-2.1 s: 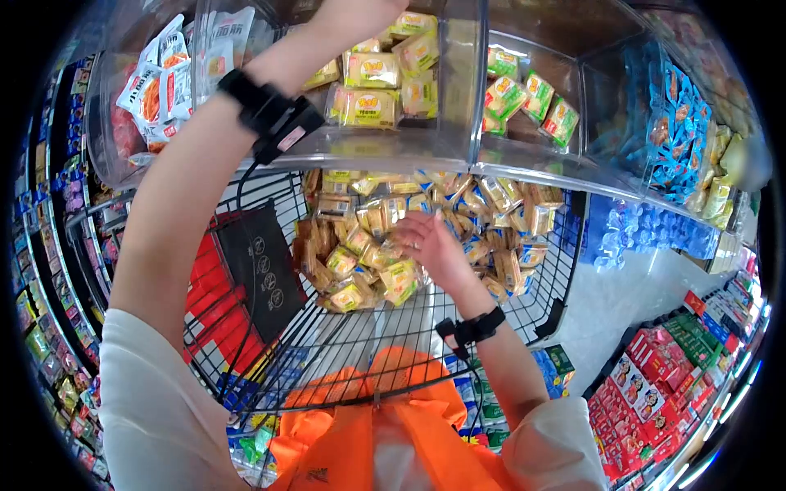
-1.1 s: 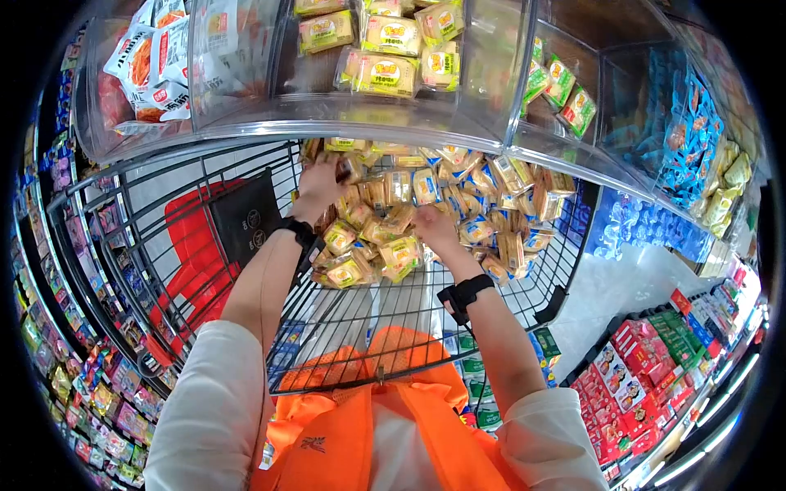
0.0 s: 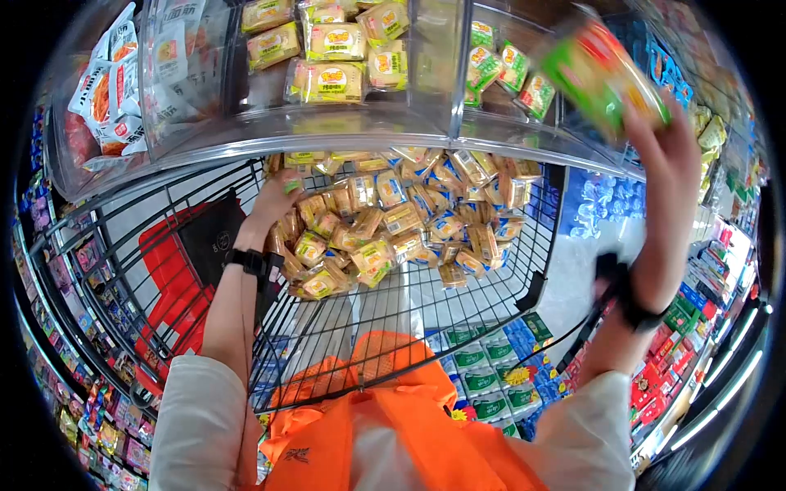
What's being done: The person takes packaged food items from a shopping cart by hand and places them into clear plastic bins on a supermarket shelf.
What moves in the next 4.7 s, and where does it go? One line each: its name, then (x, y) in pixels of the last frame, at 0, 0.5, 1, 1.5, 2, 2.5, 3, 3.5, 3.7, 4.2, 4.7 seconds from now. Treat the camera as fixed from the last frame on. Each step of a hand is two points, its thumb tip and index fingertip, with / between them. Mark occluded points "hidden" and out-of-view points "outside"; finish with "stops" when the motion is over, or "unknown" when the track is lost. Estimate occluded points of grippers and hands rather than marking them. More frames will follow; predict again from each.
green-label cake packet: (602, 76) (525, 95) stops
yellow-label cake packet: hidden (291, 161) (304, 161) (351, 196) (262, 93) (325, 45) stops
yellow-label cake packet: hidden hidden hidden hidden hidden hidden hidden (288, 173) (287, 176) (347, 181) (378, 185)
left hand: (298, 186)/(295, 169) (306, 155)/(294, 147) (291, 155)/(292, 154) (349, 219)/(346, 208) (223, 66)/(233, 62) (319, 14)/outside (301, 186)/(304, 169) (271, 154)/(266, 150) (271, 170)/(273, 170) (332, 201)/(342, 192) (334, 164)/(308, 149)
right hand: (631, 104)/(627, 86) (541, 74)/(532, 58) (591, 127)/(588, 106) (358, 200)/(361, 194) (447, 185)/(439, 183) (396, 192)/(393, 185) (391, 192)/(390, 189) (390, 188)/(387, 188) (374, 181)/(373, 179) (360, 183)/(355, 175) (387, 187)/(388, 180)

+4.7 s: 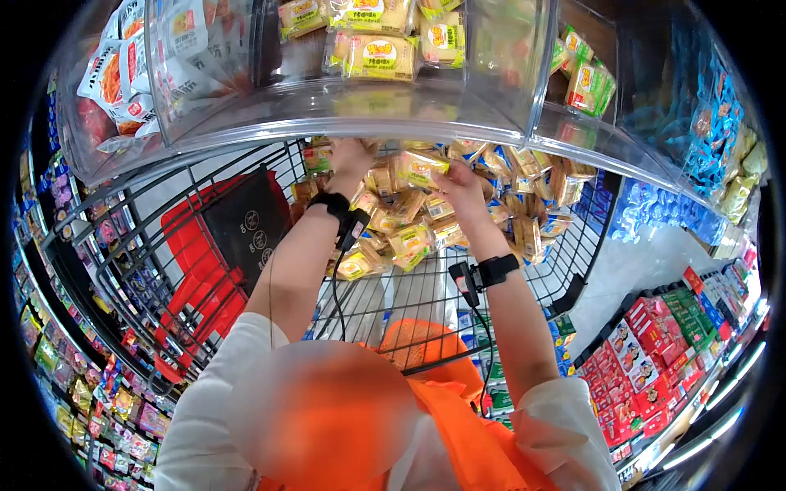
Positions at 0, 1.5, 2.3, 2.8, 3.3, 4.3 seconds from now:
yellow-label cake packet: (424, 168) (418, 45) (429, 66) stops
yellow-label cake packet: (366, 146) (355, 184) outside outside hidden hidden
yellow-label cake packet: hidden hidden hidden hidden (358, 204) (376, 181)
left hand: (375, 141)/(347, 123) (353, 184)/(353, 165) outside outside (362, 229)/(365, 203) (385, 195)/(364, 173)
right hand: (435, 171)/(435, 163) (395, 12)/(379, 4) (538, 32)/outside (548, 51)/outside (434, 240)/(424, 234) (414, 195)/(419, 182)

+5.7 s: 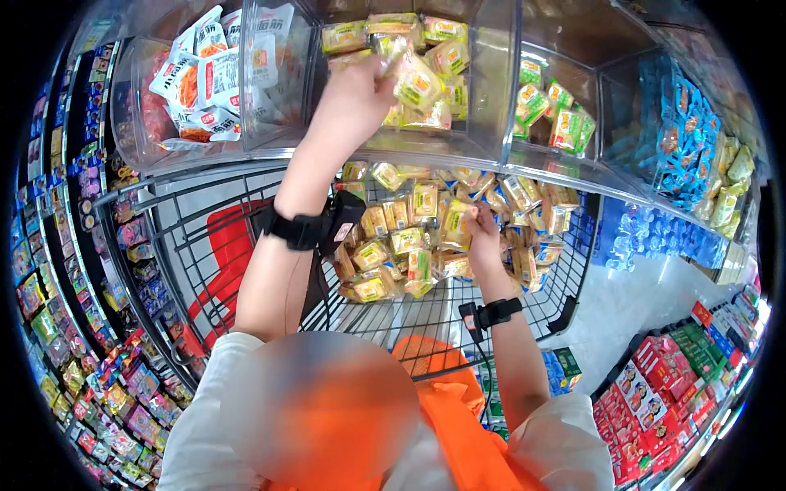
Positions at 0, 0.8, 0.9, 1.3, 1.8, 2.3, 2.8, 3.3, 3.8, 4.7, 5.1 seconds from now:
yellow-label cake packet: (418, 83) (446, 95) stops
yellow-label cake packet: (457, 223) (421, 174) (423, 43) (414, 35) hidden hidden hidden hidden (400, 34) stops
yellow-label cake packet: hidden hidden hidden hidden hidden hidden (423, 208) (445, 204) (456, 187) (448, 58) (448, 58)
yellow-label cake packet: hidden hidden hidden hidden hidden (345, 219) (403, 221) (394, 207) (372, 203) (423, 229) (460, 125)
left hand: (389, 83)/(382, 65) (413, 187)/(397, 128) (403, 37)/(390, 14) (411, 24)/outside (344, 232)/(360, 208) (339, 247)/(353, 223) (408, 218)/(409, 218) (382, 214)/(392, 212) (368, 208)/(354, 199) (387, 246)/(394, 239) (435, 134)/(433, 102)
right hand: (468, 210)/(469, 199) (470, 210)/(460, 192) (476, 209)/(463, 192) (477, 225)/(467, 210) (452, 218)/(448, 210) (439, 216)/(436, 212) (433, 218)/(428, 212) (451, 204)/(452, 201) (462, 208)/(458, 163) (418, 217)/(423, 189) (532, 196)/(524, 171)

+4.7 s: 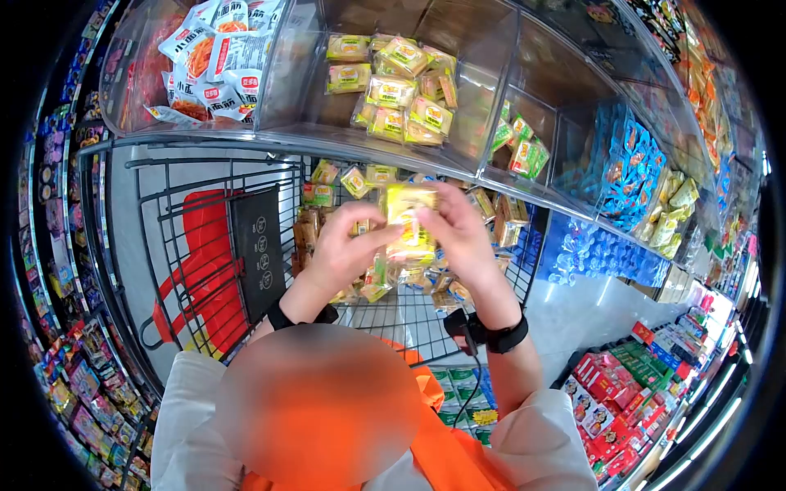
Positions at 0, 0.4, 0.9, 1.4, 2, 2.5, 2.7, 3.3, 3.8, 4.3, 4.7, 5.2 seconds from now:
yellow-label cake packet: (411, 222) (446, 138) (439, 90) stops
yellow-label cake packet: (387, 209) (387, 209) (387, 209) (387, 209) (386, 203) (383, 212) (391, 211) (406, 154) (322, 109) (329, 107) stops
yellow-label cake packet: hidden hidden (340, 256) (340, 256) (345, 257) (346, 224) (347, 217) (344, 221) (339, 227) (366, 232) (365, 42) (337, 75)
left hand: (384, 232)/(398, 223) (442, 143)/(442, 119) (456, 96)/(457, 75) (338, 258)/(330, 229) (347, 276)/(334, 258) (347, 224)/(349, 223) (334, 211)/(346, 216) (338, 223)/(335, 223) (329, 228)/(324, 225) (351, 233)/(357, 216) (358, 42)/(333, 13) (404, 31)/(411, 0)
right hand: (418, 207)/(420, 186) (509, 197)/(501, 181) (490, 235)/(481, 223) (408, 234)/(409, 231) (381, 208)/(400, 195) (379, 217)/(386, 217) (394, 211)/(394, 213) (412, 179)/(417, 163) (342, 95)/(337, 92) (477, 100)/(500, 51) (472, 119)/(491, 67) (491, 116)/(490, 76)

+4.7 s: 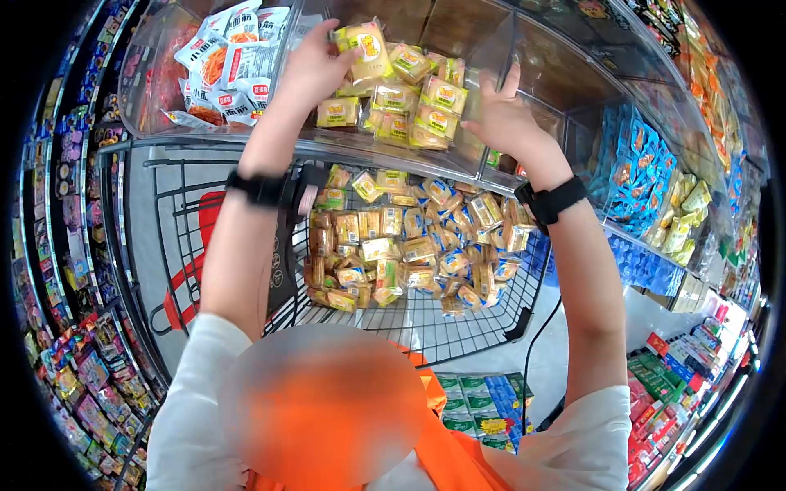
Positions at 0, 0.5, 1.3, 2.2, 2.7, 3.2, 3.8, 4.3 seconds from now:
yellow-label cake packet: (365, 50) (339, 84) stops
yellow-label cake packet: hidden (379, 227) (374, 219) (392, 214) (431, 199) (366, 53) hidden hidden
left hand: (358, 51)/(335, 24) (398, 39)/(404, 9) (375, 224)/(367, 199) (378, 230)/(379, 226) (407, 237)/(448, 201) (372, 51)/(371, 16) (445, 115)/(440, 103) (380, 195)/(386, 186)
right hand: (471, 122)/(489, 71) (490, 119)/(489, 79) (464, 135)/(453, 109) (403, 214)/(402, 208) (461, 224)/(446, 204) (454, 237)/(449, 215) (450, 231)/(446, 214) (431, 221)/(426, 210)

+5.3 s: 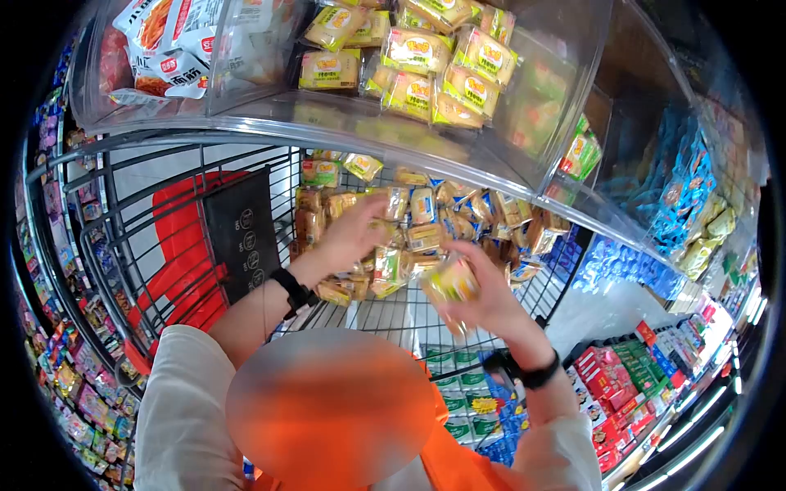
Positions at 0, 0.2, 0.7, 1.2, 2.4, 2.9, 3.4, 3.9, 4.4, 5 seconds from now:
yellow-label cake packet: (450, 281) (576, 149) (323, 3) (345, 19) (345, 19) (345, 19) (345, 19) (345, 19) (345, 19) hidden
yellow-label cake packet: (362, 166) (362, 166) (363, 176) (367, 175) (436, 283) outside outside hidden hidden hidden
green-label cake packet: (321, 173) (321, 173) (321, 173) (321, 173) (321, 173) (321, 173) (321, 173) (328, 175) (397, 209) (423, 240)
left hand: (385, 229)/(385, 203) (359, 183)/(356, 160) (354, 170)/(360, 149) (374, 175)/(358, 156) (404, 292)/(420, 246) outside (435, 281)/(442, 273) (318, 177)/(323, 153) (390, 197)/(382, 204) (394, 260)/(404, 261)
right hand: (439, 306)/(447, 240) (543, 205)/(571, 46) (348, 8)/outside outside (438, 199)/(424, 197) (435, 208)/(422, 204) (438, 213)/(428, 208) (423, 215)/(414, 213) (414, 195)/(403, 196) (432, 223)/(432, 227)

